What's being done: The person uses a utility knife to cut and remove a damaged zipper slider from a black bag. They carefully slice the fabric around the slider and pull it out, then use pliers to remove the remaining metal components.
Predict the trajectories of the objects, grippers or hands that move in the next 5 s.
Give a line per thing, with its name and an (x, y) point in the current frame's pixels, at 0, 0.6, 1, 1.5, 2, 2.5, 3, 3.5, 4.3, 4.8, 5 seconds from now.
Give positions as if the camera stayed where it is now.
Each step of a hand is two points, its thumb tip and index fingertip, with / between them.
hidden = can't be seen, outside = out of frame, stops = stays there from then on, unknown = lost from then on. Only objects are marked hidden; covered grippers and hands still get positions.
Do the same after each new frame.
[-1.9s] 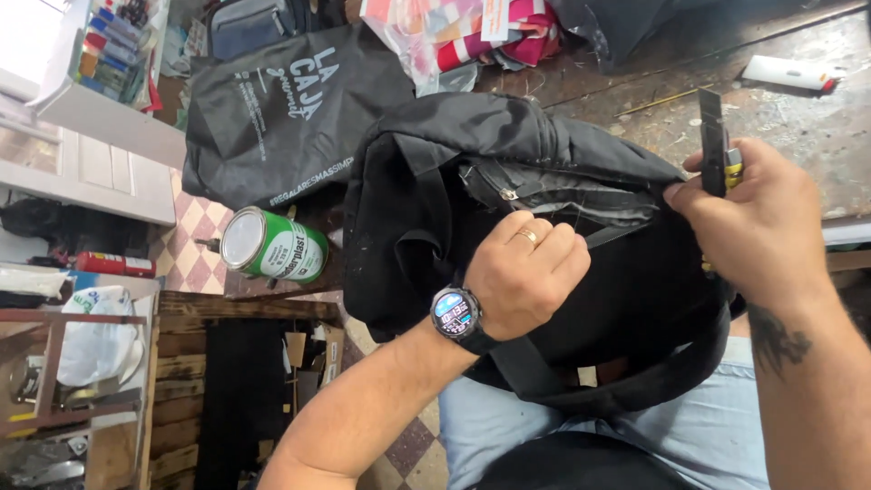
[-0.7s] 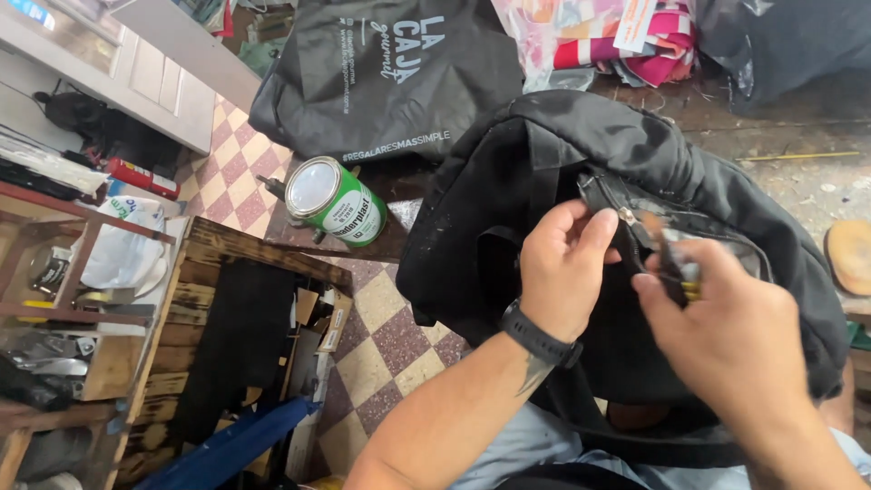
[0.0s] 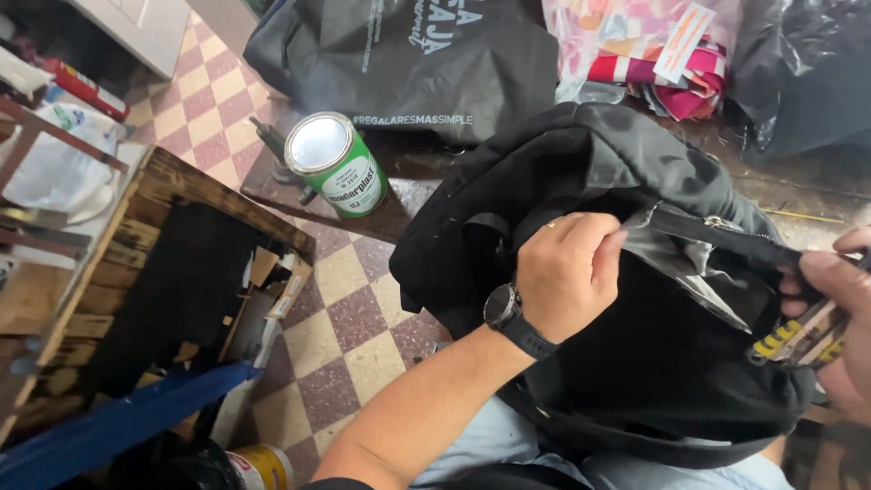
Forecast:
yellow and black utility knife: (833, 316) (722, 258) (698, 228) (714, 214) (713, 207) (729, 266) (649, 271) (648, 265) (690, 259) (691, 225) (706, 212)
black zippered bag: (606, 279) (577, 272) (573, 273) (570, 270) (573, 270) (570, 270) (584, 272) (587, 274) (589, 276) (595, 278) (595, 279)
left hand: (612, 230)/(612, 234) (631, 229)/(634, 222) (633, 222)/(635, 218) (625, 218)/(634, 211) (630, 222)/(636, 215) (618, 227)/(626, 211) (623, 224)/(631, 216) (623, 224)/(630, 213) (621, 226)/(624, 218) (624, 220)/(627, 209) (632, 214)/(633, 209)
right hand: (813, 258)/(835, 247) (673, 268)/(694, 261) (663, 234)/(693, 212) (665, 225)/(686, 205) (673, 214)/(694, 199) (713, 252)/(712, 233) (640, 285)/(651, 246) (646, 276)/(654, 236) (679, 262)/(697, 225) (651, 225)/(679, 192) (660, 214)/(674, 192)

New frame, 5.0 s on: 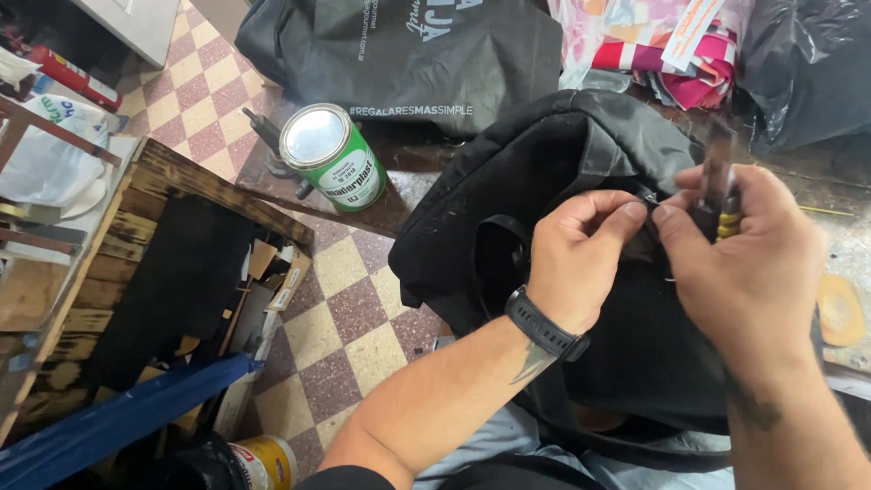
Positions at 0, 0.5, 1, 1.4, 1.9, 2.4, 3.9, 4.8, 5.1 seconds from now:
yellow and black utility knife: (719, 207) (726, 213) (657, 270) (664, 257) (702, 250) (712, 213) (699, 282) (673, 265) (678, 270)
left hand: (640, 208)/(641, 203) (636, 218)/(639, 215) (625, 217)/(633, 208) (629, 219)/(634, 208) (621, 219)/(623, 210) (621, 220)/(625, 210) (637, 210)/(639, 206) stops
right hand: (670, 209)/(685, 186) (678, 209)/(702, 183) (660, 279)/(660, 247) (673, 267)/(666, 234) (708, 255)/(707, 217) (669, 202)/(679, 179) (698, 310)/(707, 242) (666, 271)/(668, 236) (667, 270)/(669, 238)

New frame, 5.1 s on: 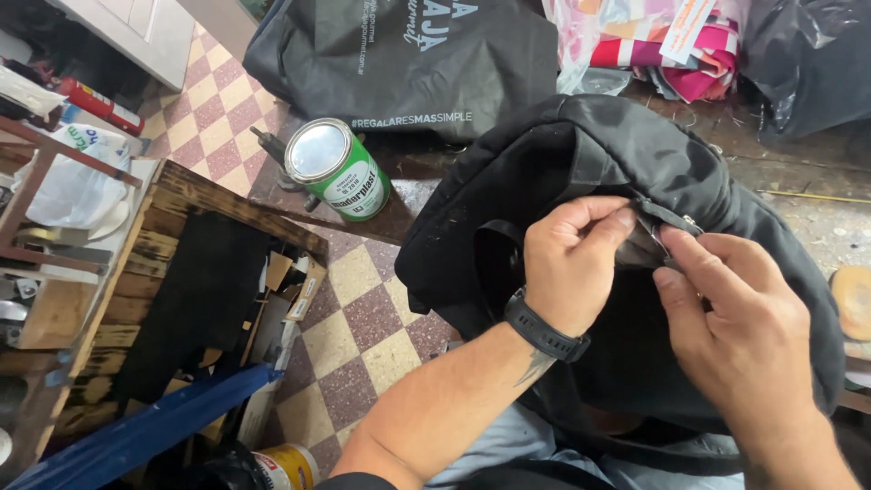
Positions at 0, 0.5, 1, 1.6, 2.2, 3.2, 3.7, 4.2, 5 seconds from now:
yellow and black utility knife: (678, 267) (679, 269) (747, 260) (740, 164) (686, 267) (679, 266) (679, 266) (683, 204) (732, 172)
right hand: (666, 268)/(667, 234) (668, 267)/(667, 238) (679, 261)/(716, 218) (672, 181)/(690, 168) (685, 282)/(687, 238) (670, 272)/(670, 232) (672, 273)/(675, 234) (663, 206)/(689, 190) (689, 182)/(701, 193)

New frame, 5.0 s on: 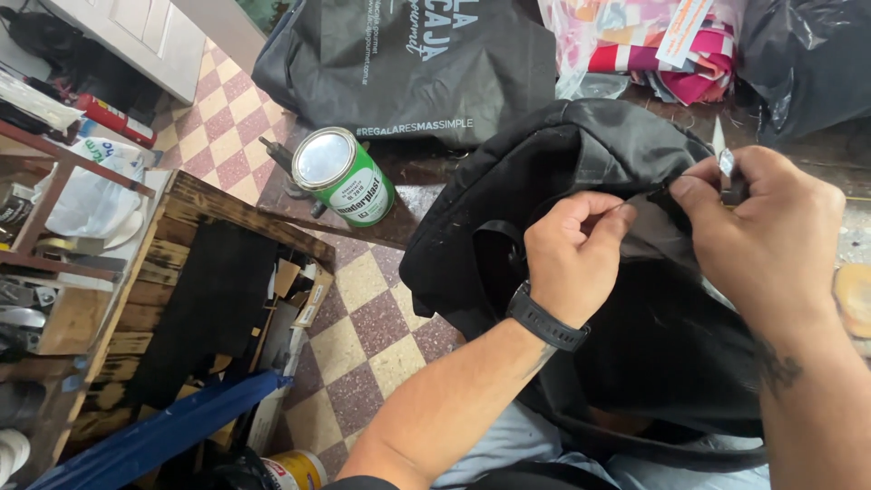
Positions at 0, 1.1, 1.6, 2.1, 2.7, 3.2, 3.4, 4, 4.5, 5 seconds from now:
yellow and black utility knife: (727, 170) (750, 226) (673, 250) (667, 245) (677, 248) (684, 188) (710, 172) (730, 174) (791, 180) (806, 149)
left hand: (628, 209)/(629, 209) (632, 205)/(633, 206) (627, 202)/(632, 195) (627, 206)/(629, 199) (620, 207)/(623, 204) (629, 202)/(629, 197) (628, 198)/(631, 200) (629, 203)/(627, 203) (670, 254)/(670, 228) (701, 260)/(690, 224)
right hand: (685, 181)/(697, 191) (712, 241)/(740, 176) (671, 259)/(671, 224) (669, 250)/(665, 219) (677, 250)/(672, 224) (665, 196)/(699, 216) (671, 181)/(688, 193) (685, 184)/(689, 188) (743, 189)/(741, 182) (761, 161)/(755, 165)

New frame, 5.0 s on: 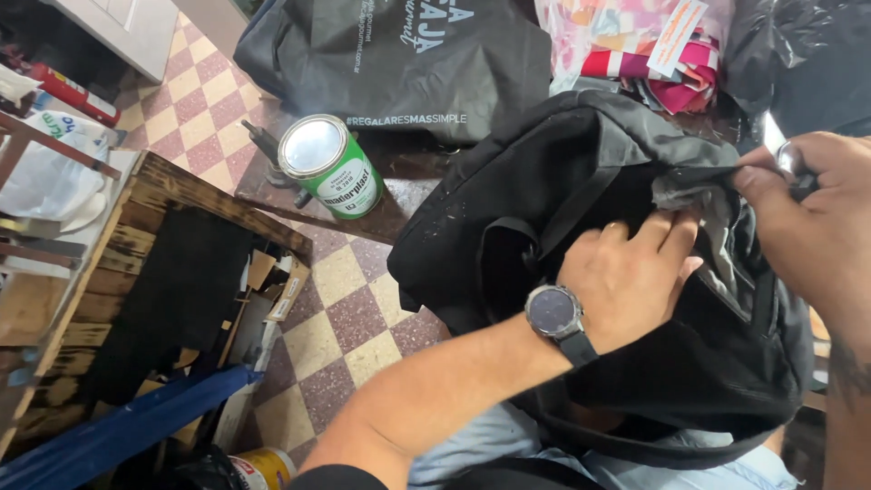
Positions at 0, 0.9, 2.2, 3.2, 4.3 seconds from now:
yellow and black utility knife: (789, 161) (765, 174) (775, 181) (649, 299) (753, 222)
left hand: (690, 263)/(682, 228) (638, 254)/(644, 258) (641, 231)/(683, 201) (640, 207)/(629, 220) (632, 229)/(624, 228)
right hand: (747, 170)/(741, 174) (733, 187)/(727, 191) (730, 183)/(731, 189) (656, 292)/(642, 269) (716, 218)/(727, 193)

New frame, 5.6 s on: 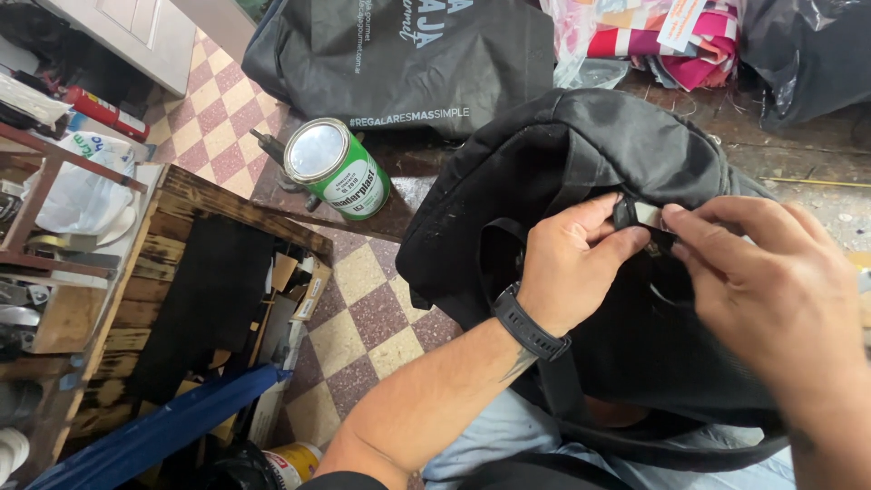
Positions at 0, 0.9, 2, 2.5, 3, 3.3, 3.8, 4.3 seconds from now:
yellow and black utility knife: (674, 229) (683, 226) (670, 223) (749, 232) (673, 181) (693, 175) (716, 303) (691, 241)
left hand: (644, 232)/(640, 221) (629, 231)/(630, 199) (629, 206)/(627, 238) (634, 211)/(624, 192) (634, 195)/(633, 213) (635, 208)/(631, 202) (640, 218)/(627, 189) (609, 227)/(627, 194)
right hand: (683, 236)/(669, 212) (691, 235)/(686, 207) (679, 231)/(670, 209) (706, 228)/(718, 180) (685, 174)/(668, 166) (675, 167)/(689, 160) (657, 289)/(706, 246) (693, 238)/(687, 219)

